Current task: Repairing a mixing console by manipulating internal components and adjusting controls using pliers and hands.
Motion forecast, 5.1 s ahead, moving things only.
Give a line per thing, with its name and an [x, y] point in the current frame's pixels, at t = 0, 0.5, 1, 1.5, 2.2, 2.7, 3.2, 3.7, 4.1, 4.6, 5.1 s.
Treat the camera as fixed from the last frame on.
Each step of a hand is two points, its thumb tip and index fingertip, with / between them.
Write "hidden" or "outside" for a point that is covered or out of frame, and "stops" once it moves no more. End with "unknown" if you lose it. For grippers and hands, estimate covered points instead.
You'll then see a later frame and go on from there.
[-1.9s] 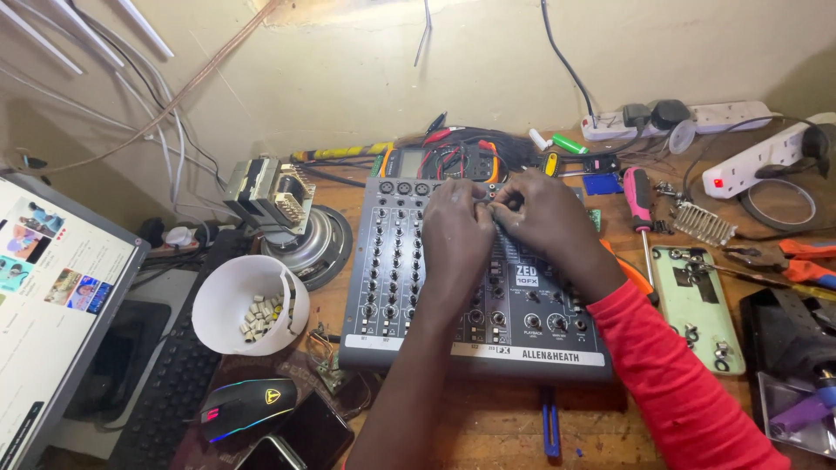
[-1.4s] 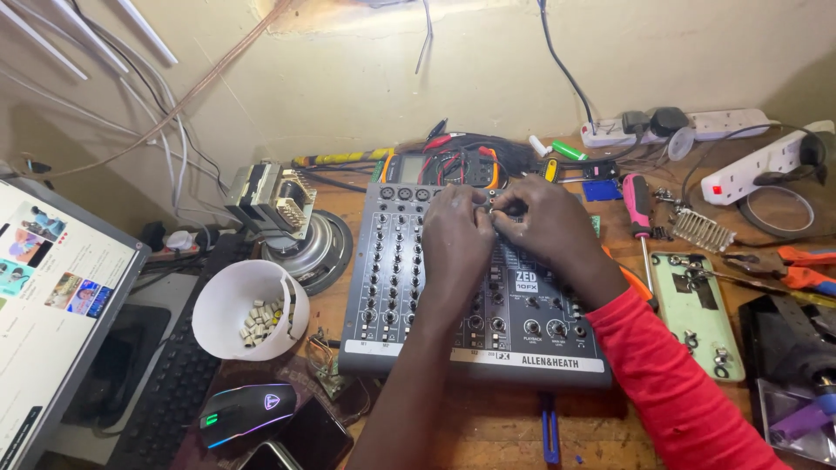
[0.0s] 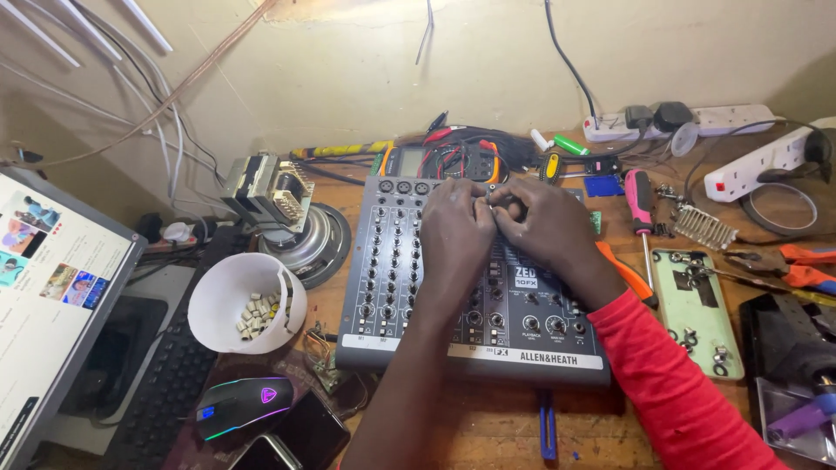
left hand: [479, 202]/[483, 195] [477, 200]/[481, 195] [478, 199]/[483, 194] [478, 201]/[483, 194] [479, 202]/[484, 194] [477, 199]/[482, 193] [481, 200]/[484, 194] [486, 198]/[488, 195] [498, 213]/[496, 207] [639, 280]/[647, 262] [719, 350]/[697, 329]
right hand: [495, 210]/[496, 201] [498, 209]/[498, 197] [498, 211]/[500, 200] [498, 210]/[501, 201] [502, 201]/[503, 201] [495, 206]/[498, 200] [496, 211]/[502, 200] [502, 204]/[507, 207] [583, 229]/[584, 222] [715, 337]/[680, 323] [764, 284]/[742, 273]

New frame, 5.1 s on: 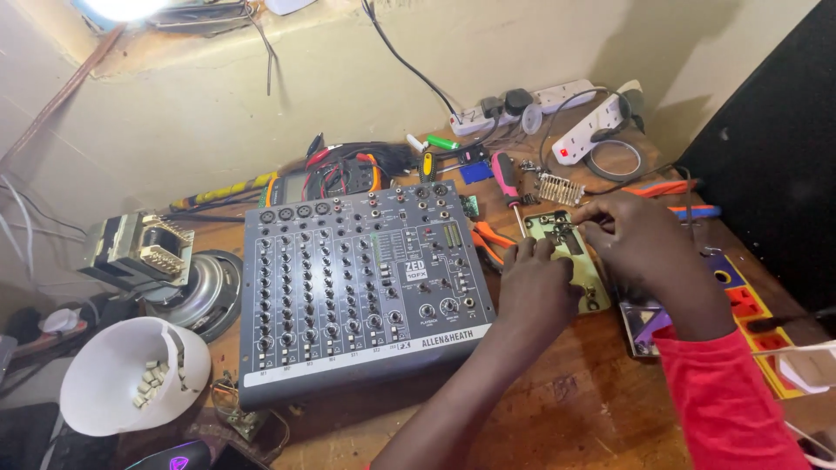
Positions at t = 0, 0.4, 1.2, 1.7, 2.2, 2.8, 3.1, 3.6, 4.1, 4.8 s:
small metal jack nut: hidden [557, 246] [408, 206] [357, 205] [363, 222] stops
left hand: [579, 291]/[562, 278] [566, 292]/[559, 284] [407, 203]/[413, 208] [317, 200]/[319, 197] [341, 220]/[338, 207] stops
right hand: [589, 227]/[576, 222] [569, 248]/[560, 244] [411, 209]/[407, 199] [360, 206]/[355, 196] [366, 218]/[363, 218] [363, 219]/[358, 216] [367, 226]/[365, 224] [363, 227]/[358, 219] [369, 228]/[369, 221] [366, 231]/[361, 220]

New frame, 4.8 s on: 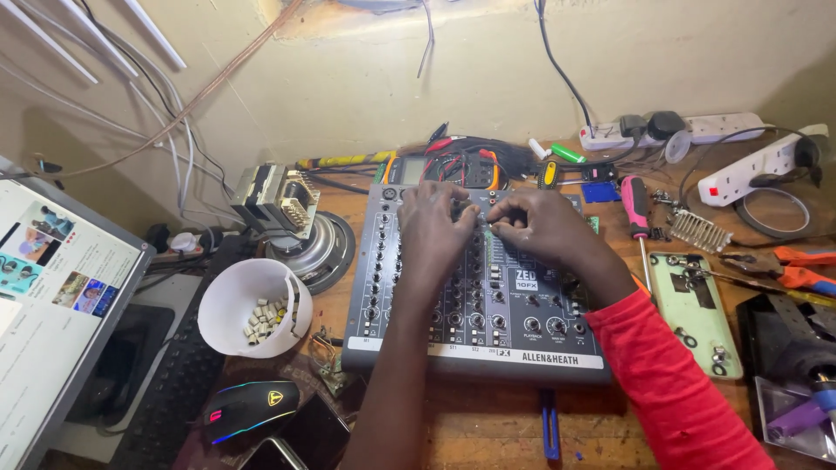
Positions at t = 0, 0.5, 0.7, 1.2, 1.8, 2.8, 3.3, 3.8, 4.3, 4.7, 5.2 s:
left hand: [473, 208]/[465, 200] [474, 209]/[466, 199] [474, 208]/[466, 200] [474, 209]/[466, 200] [485, 223]/[485, 220] [486, 206]/[489, 207] [480, 211]/[485, 207] [484, 214]/[482, 204] [484, 215]/[482, 205] [484, 211]/[482, 202] [497, 229]/[492, 227]
right hand: [496, 229]/[491, 217] [497, 226]/[493, 218] [496, 228]/[495, 219] [492, 228]/[502, 223] [497, 221]/[505, 215] [510, 228]/[498, 211] [497, 226]/[487, 220] [491, 222]/[495, 220] [492, 223]/[505, 229] [494, 227]/[509, 231] [517, 184]/[522, 204]

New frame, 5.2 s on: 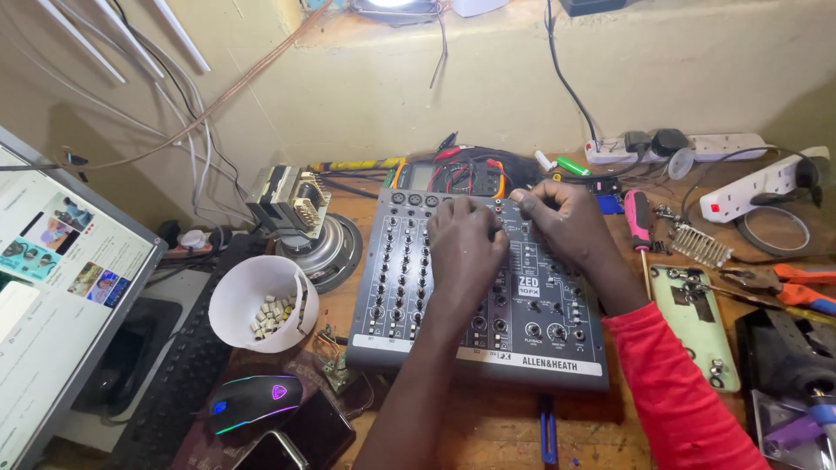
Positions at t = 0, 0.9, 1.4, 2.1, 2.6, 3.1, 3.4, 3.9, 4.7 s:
black RGB computer mouse: [255, 405] [227, 418] [239, 413] [235, 415] stops
left hand: [501, 235]/[496, 234] [478, 241]/[469, 227] [481, 238]/[481, 216] [416, 290]/[411, 287] [419, 289]/[410, 294] stops
right hand: [522, 192]/[526, 212] [235, 424]/[194, 400] [250, 453]/[208, 414] [239, 443]/[191, 426] [247, 434]/[191, 445] [235, 437]/[182, 450] stops

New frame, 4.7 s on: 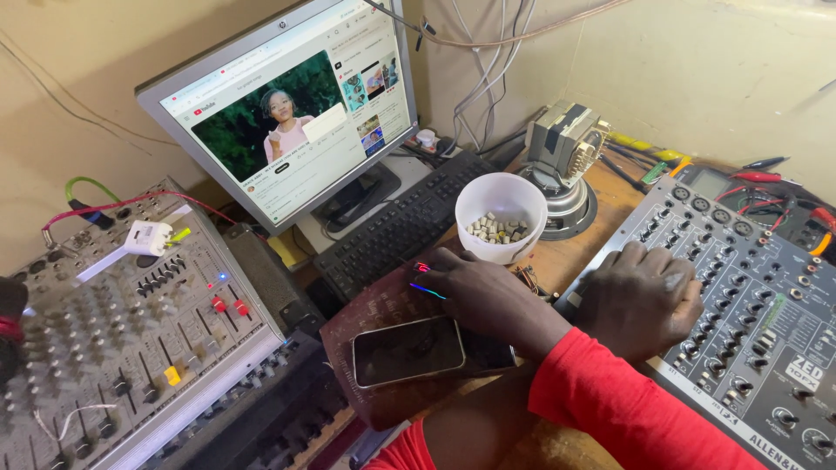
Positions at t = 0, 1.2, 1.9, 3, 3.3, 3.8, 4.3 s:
black RGB computer mouse: [440, 278] [442, 278] [440, 276] [456, 287] stops
left hand: [694, 283]/[676, 282] [694, 283]/[679, 283] [693, 283]/[679, 281] [722, 290]/[728, 279] [819, 331]/[819, 306] [832, 305]/[821, 295] outside/[820, 288]
right hand: [444, 298]/[409, 278] [442, 297]/[410, 281] [445, 296]/[414, 279] [602, 285]/[586, 259] [768, 288]/[751, 262] outside outside

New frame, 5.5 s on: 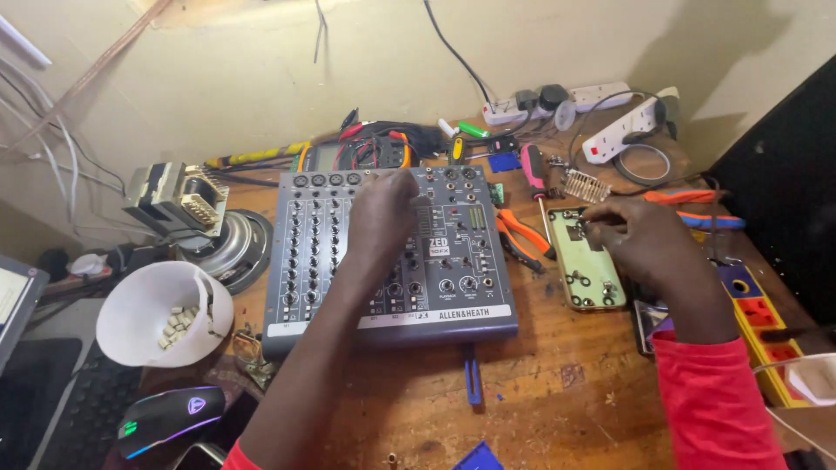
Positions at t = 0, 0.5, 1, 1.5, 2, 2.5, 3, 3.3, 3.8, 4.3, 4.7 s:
small metal jack nut: hidden hidden [570, 282] [532, 217] [464, 172] [363, 153] [378, 181] [375, 184] [370, 188] stops
left hand: [388, 213]/[409, 202] [426, 206]/[436, 178] [538, 259]/[543, 235] [531, 221]/[527, 216] [459, 182]/[465, 191] [352, 155]/[361, 161] [356, 183]/[367, 174] [361, 192]/[369, 186] [362, 194]/[364, 193] [366, 193]/[365, 188] [368, 194]/[365, 186]
right hand: [594, 233]/[583, 222] [578, 274]/[572, 271] [570, 281]/[575, 276] [538, 228]/[541, 219] [468, 175]/[464, 154] [368, 161]/[358, 141] [386, 189]/[378, 177] [388, 182]/[375, 178] [378, 189]/[373, 183] stops

